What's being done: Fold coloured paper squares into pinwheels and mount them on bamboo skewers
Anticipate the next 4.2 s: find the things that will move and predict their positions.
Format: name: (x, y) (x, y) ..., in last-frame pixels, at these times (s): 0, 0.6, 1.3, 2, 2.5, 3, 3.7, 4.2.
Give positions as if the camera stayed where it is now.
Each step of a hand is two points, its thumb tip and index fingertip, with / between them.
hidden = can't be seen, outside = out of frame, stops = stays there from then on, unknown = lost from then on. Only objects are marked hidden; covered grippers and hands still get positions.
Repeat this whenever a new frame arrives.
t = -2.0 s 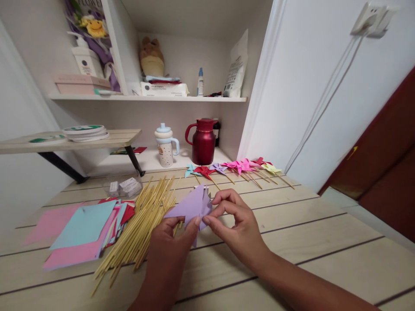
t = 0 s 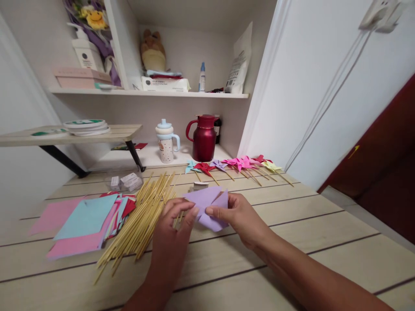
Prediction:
lilac paper pinwheel: (207, 207) (209, 197) (204, 205) (178, 199) (187, 202) (193, 199) (197, 202) (194, 203)
left hand: (195, 208)/(195, 207) (204, 210)/(200, 204) (201, 208)/(200, 202) (176, 197)/(176, 192) (184, 201)/(186, 193) (192, 203)/(193, 198) (195, 206)/(194, 203) (192, 205)/(190, 201)
right hand: (207, 209)/(205, 206) (211, 199)/(207, 195) (204, 206)/(199, 200) (206, 211)/(201, 188) (202, 217)/(197, 216) (203, 211)/(209, 218) (203, 211)/(210, 219) (216, 196)/(214, 184)

